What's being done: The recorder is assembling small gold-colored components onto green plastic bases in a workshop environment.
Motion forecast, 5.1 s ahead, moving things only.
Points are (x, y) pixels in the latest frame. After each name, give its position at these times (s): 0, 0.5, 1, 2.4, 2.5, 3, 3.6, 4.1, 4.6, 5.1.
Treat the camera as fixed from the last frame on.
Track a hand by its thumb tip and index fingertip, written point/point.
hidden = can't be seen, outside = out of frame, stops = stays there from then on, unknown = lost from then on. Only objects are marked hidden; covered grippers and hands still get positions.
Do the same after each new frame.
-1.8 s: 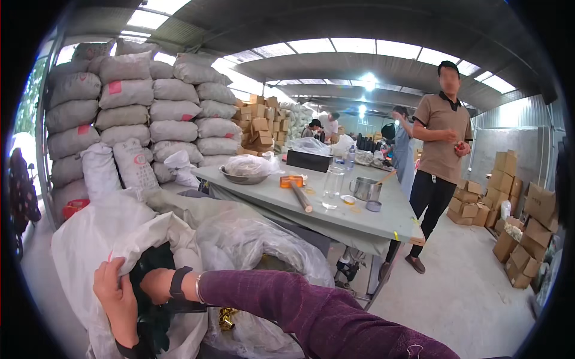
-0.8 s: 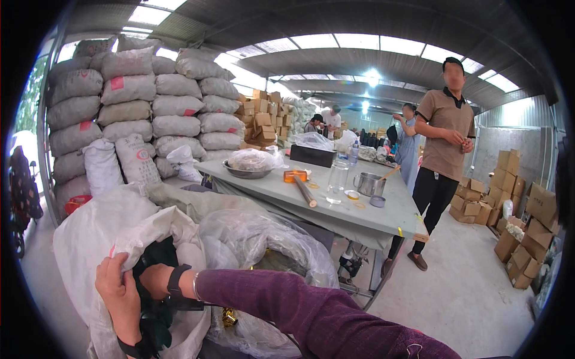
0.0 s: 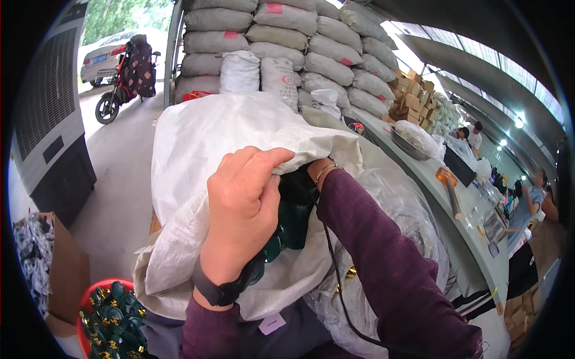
white woven sack: (243, 188) (310, 179) (304, 176) (323, 166) (324, 166) (327, 172) (320, 179) (311, 181) (296, 200) (293, 198)
left hand: (277, 177)/(292, 157) (290, 183)/(311, 166) (291, 188)/(310, 173) (285, 189)/(307, 175) (283, 189)/(305, 175) (281, 186)/(298, 170) (273, 183)/(293, 161) (249, 163)/(258, 139) (272, 168)/(271, 150) (274, 175)/(281, 159)
right hand: (263, 177)/(254, 165) (264, 163)/(260, 154) (251, 172)/(246, 162) (386, 263)/(385, 263) (378, 268)/(378, 268) (378, 273)/(378, 271) (380, 273)/(378, 271) (378, 272)/(377, 270) (390, 272)/(387, 269) (298, 193)/(297, 175)

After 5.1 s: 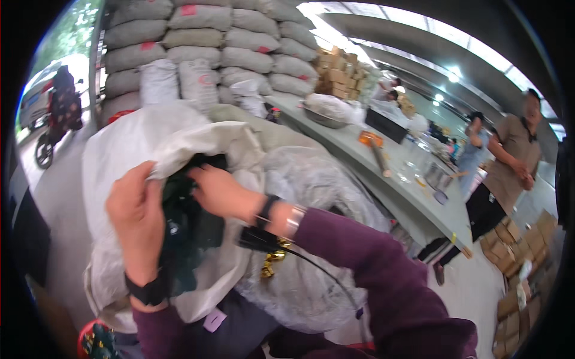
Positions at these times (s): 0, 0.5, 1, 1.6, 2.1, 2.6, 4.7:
white woven sack: (171, 197) (143, 211) (173, 188) (173, 187) (140, 216) (168, 201) (187, 196)
left hand: (151, 182)/(152, 166) (157, 179)/(161, 162) (152, 181)/(156, 163) (141, 189)/(142, 173) (145, 177)/(145, 163) (146, 180)/(147, 165) (240, 314)/(240, 314)
right hand: (197, 191)/(193, 175) (181, 164)/(170, 145) (166, 182)/(157, 164) (165, 191)/(174, 180) (172, 187)/(184, 181) (197, 204)/(200, 184) (280, 260)/(278, 252)

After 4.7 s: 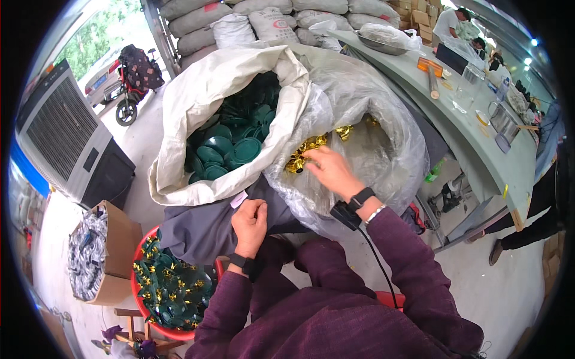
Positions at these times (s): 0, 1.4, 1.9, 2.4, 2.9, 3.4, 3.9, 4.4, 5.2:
green plastic base: hidden hidden (221, 149) (273, 195) (273, 193) (274, 188) (268, 198) (287, 196) (294, 224)
small gold component: hidden hidden hidden hidden (310, 185) (304, 186) (301, 186) (329, 186) (309, 228)
left hand: (264, 205)/(264, 205) (247, 160)/(240, 144) (234, 156)/(232, 153) (275, 200)/(269, 198) (274, 198)/(270, 201) (275, 200)/(269, 198) (273, 201)/(269, 199) (287, 198)/(292, 195) (299, 237)/(296, 236)
right hand: (311, 164)/(311, 158) (300, 185)/(303, 176) (306, 189)/(303, 179) (310, 188)/(306, 182) (313, 192)/(305, 180) (305, 192)/(304, 183) (304, 192)/(303, 182) (332, 193)/(329, 180) (312, 235)/(311, 219)

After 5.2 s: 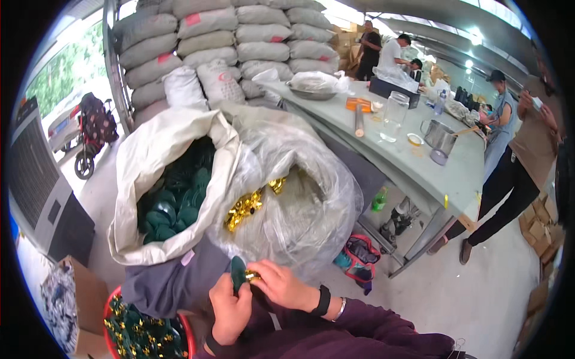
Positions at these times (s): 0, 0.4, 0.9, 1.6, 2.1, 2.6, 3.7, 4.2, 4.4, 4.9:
green plastic base: (238, 274) (242, 280) (233, 286) hidden hidden hidden hidden hidden hidden hidden
small gold component: (252, 276) (254, 279) (244, 287) hidden hidden hidden hidden hidden hidden hidden
green plastic base: hidden hidden hidden hidden hidden hidden (189, 250) (193, 243) (196, 242) (226, 238)
left hand: (245, 284)/(242, 284) (247, 289)/(243, 290) (243, 301)/(235, 294) (107, 297)/(100, 295) (166, 228)/(157, 217) (163, 225)/(159, 218) (187, 251)/(189, 244) (191, 249)/(190, 245) (192, 248)/(191, 244) (225, 243)/(226, 239)
right hand: (256, 282)/(252, 268) (254, 285)/(251, 273) (244, 291)/(240, 284) (252, 256)/(248, 250) (248, 215)/(243, 210) (254, 212)/(253, 210) (265, 242)/(266, 241) (273, 236)/(272, 234) (272, 235)/(272, 233) (270, 246)/(266, 237)

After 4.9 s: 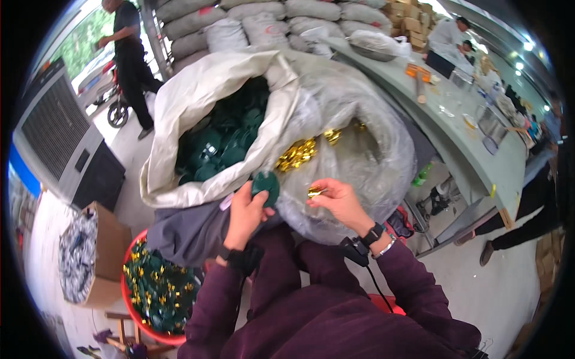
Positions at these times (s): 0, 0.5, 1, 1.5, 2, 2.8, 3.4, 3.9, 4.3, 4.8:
green plastic base: (265, 188) (271, 196) (272, 203) (273, 211) (131, 265) hidden hidden hidden hidden hidden
small gold component: (314, 193) (288, 195) (285, 203) (287, 213) hidden hidden hidden hidden hidden hidden
green plastic base: hidden (240, 202) (240, 202) (240, 202) (240, 202) (237, 197) (233, 199) (284, 206) (285, 211) (287, 218)
small gold component: hidden hidden hidden hidden hidden hidden (297, 182) (302, 208) (302, 213) (303, 221)
left hand: (264, 192)/(264, 188) (274, 202)/(274, 199) (275, 212)/(273, 208) (281, 231)/(275, 220) (136, 265)/(129, 259) (239, 212)/(237, 208) (229, 210)/(228, 212) (283, 219)/(286, 215) (287, 223)/(287, 218) (289, 234)/(287, 233)
right hand: (312, 199)/(309, 190) (288, 205)/(286, 192) (286, 210)/(282, 196) (284, 217)/(280, 210) (297, 180)/(296, 169) (291, 169)/(290, 168) (296, 188)/(297, 178) (302, 216)/(298, 204) (304, 221)/(302, 207) (296, 226)/(296, 221)

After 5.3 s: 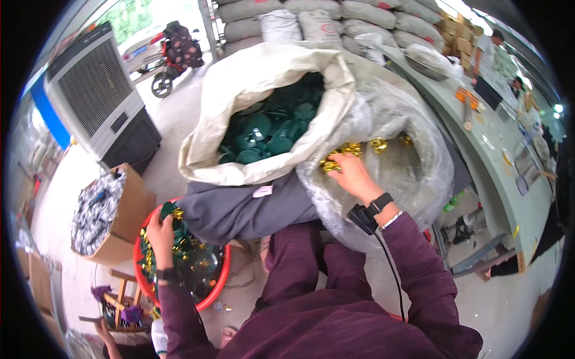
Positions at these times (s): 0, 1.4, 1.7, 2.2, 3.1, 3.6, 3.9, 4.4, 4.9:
green plastic base: hidden (258, 174) (317, 211) (321, 224) (305, 226) (276, 230) (161, 221) hidden hidden
small gold component: hidden (342, 193) (344, 213) (340, 225) (321, 227) (288, 226) (171, 221) hidden hidden
left hand: (169, 215)/(164, 209) (246, 172)/(251, 168) (311, 201)/(319, 202) (321, 215)/(328, 216) (313, 217)/(311, 216) (266, 217)/(272, 217) (162, 223)/(166, 220) (238, 164)/(244, 154) (254, 167)/(259, 154)
right hand: (332, 173)/(335, 162) (336, 199)/(338, 189) (341, 218)/(338, 207) (339, 233)/(337, 218) (318, 233)/(317, 219) (310, 223)/(309, 213) (343, 175)/(344, 167) (328, 167)/(332, 161) (323, 167)/(327, 166)

